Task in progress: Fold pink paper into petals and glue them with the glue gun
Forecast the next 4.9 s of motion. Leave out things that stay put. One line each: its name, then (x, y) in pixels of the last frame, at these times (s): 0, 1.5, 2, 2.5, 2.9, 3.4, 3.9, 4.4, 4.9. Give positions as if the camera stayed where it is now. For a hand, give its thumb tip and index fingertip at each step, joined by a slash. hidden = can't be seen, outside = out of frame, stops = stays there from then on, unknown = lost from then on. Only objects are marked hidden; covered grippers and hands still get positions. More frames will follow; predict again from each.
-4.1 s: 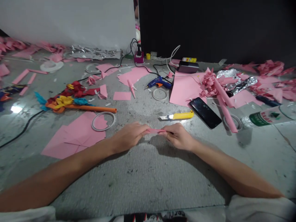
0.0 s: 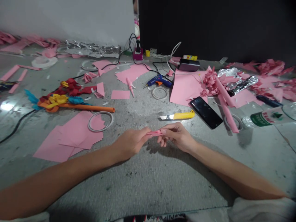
folded pink paper petal: (155, 133) (153, 132) (153, 131) (152, 132) (152, 134) (152, 132) (150, 140) (147, 139) (135, 133)
left hand: (149, 134)/(148, 139) (149, 134)/(146, 138) (148, 133)/(151, 133) (150, 139)/(154, 127) (150, 140)/(155, 129) (150, 138)/(153, 128) (154, 147)/(157, 138) (157, 146)/(159, 137) (147, 134)/(147, 138)
right hand: (160, 129)/(158, 137) (159, 134)/(154, 136) (159, 131)/(159, 141) (158, 134)/(161, 143) (159, 135)/(159, 141) (160, 133)/(162, 139) (156, 139)/(160, 147) (155, 140)/(157, 146) (149, 142)/(149, 145)

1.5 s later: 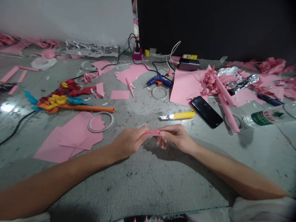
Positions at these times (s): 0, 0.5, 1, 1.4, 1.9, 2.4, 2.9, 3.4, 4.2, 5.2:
folded pink paper petal: (153, 133) (153, 131) (152, 132) (152, 134) (152, 132) (150, 140) (147, 139) (135, 133) (153, 133) (152, 128)
left hand: (149, 134)/(147, 138) (148, 133)/(151, 133) (151, 139)/(155, 127) (150, 140)/(155, 129) (150, 138)/(153, 128) (154, 147)/(157, 138) (157, 146)/(159, 138) (147, 134)/(147, 138) (154, 136)/(152, 132) (148, 131)/(148, 129)
right hand: (159, 135)/(154, 136) (159, 131)/(160, 142) (159, 134)/(161, 143) (160, 135)/(159, 141) (160, 133)/(162, 139) (156, 140)/(160, 147) (155, 140)/(157, 147) (150, 142)/(149, 145) (156, 135)/(161, 143) (160, 130)/(156, 129)

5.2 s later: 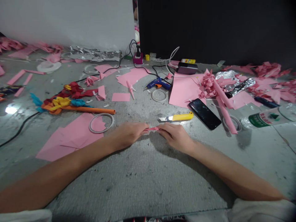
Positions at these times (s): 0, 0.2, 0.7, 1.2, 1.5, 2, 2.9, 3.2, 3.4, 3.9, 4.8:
left hand: (147, 132)/(147, 130) (147, 131)/(147, 129) (149, 131)/(149, 133) (151, 133)/(152, 137) (151, 131)/(150, 137) (152, 130)/(147, 136) (154, 130)/(150, 136) (150, 128)/(147, 122) (146, 125)/(143, 126) (144, 126)/(141, 129) (143, 130)/(146, 132)
right hand: (159, 131)/(155, 130) (160, 131)/(155, 130) (165, 130)/(159, 132) (166, 131)/(161, 131) (166, 130)/(160, 129) (164, 134)/(159, 123) (161, 133)/(161, 130) (164, 126)/(164, 125) (164, 125)/(165, 124) (161, 125)/(163, 127) (160, 128)/(157, 129)

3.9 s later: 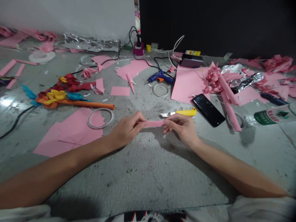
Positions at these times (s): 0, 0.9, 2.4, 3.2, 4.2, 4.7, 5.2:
folded pink paper petal: (154, 124) (155, 124) (154, 131) (151, 132) (152, 133) (152, 128) (152, 132)
left hand: (145, 122)/(142, 125) (143, 126)/(147, 128) (148, 132)/(144, 133) (150, 129)/(151, 129) (147, 131)/(157, 129) (145, 124)/(152, 125) (147, 124)/(153, 129)
right hand: (163, 121)/(164, 123) (162, 124)/(158, 125) (160, 130)/(156, 131) (157, 132)/(156, 140) (157, 134)/(162, 144) (161, 132)/(162, 142) (158, 136)/(158, 142)

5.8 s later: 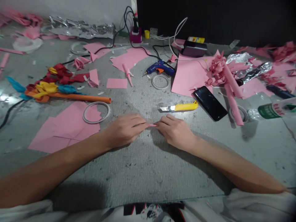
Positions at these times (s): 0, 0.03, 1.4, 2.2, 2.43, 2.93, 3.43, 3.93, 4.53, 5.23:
folded pink paper petal: hidden hidden hidden hidden hidden hidden (126, 120) (119, 120) (110, 120) (110, 120)
blue glue gun: (160, 67) (160, 67) (160, 67) (160, 67) (158, 66) (159, 64) (181, 42) (183, 85) (173, 101) (175, 103)
left hand: (143, 127)/(153, 127) (142, 127)/(153, 127) (153, 128)/(146, 133) (141, 124)/(139, 127) (144, 124)/(141, 124) (144, 123)/(142, 124) (114, 124)/(117, 123) (147, 119)/(150, 113) (155, 118)/(171, 100) (157, 119)/(167, 99)
right hand: (159, 127)/(156, 128) (159, 127)/(156, 128) (154, 126)/(155, 133) (168, 84)/(165, 85) (166, 71)/(165, 69) (165, 71)/(166, 70) (182, 45)/(195, 51) (171, 94)/(172, 94) (161, 118)/(166, 118) (162, 120)/(165, 118)

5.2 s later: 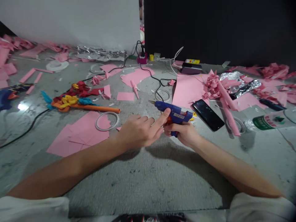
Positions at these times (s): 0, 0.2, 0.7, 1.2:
blue glue gun: (175, 114) (174, 114) (179, 107) (177, 112)
left hand: (160, 127)/(168, 111) (162, 127)/(168, 111) (150, 124)/(158, 118) (151, 134)/(151, 132)
right hand: (165, 128)/(167, 127) (166, 129)/(167, 127) (169, 115)/(170, 113) (168, 121)/(172, 123)

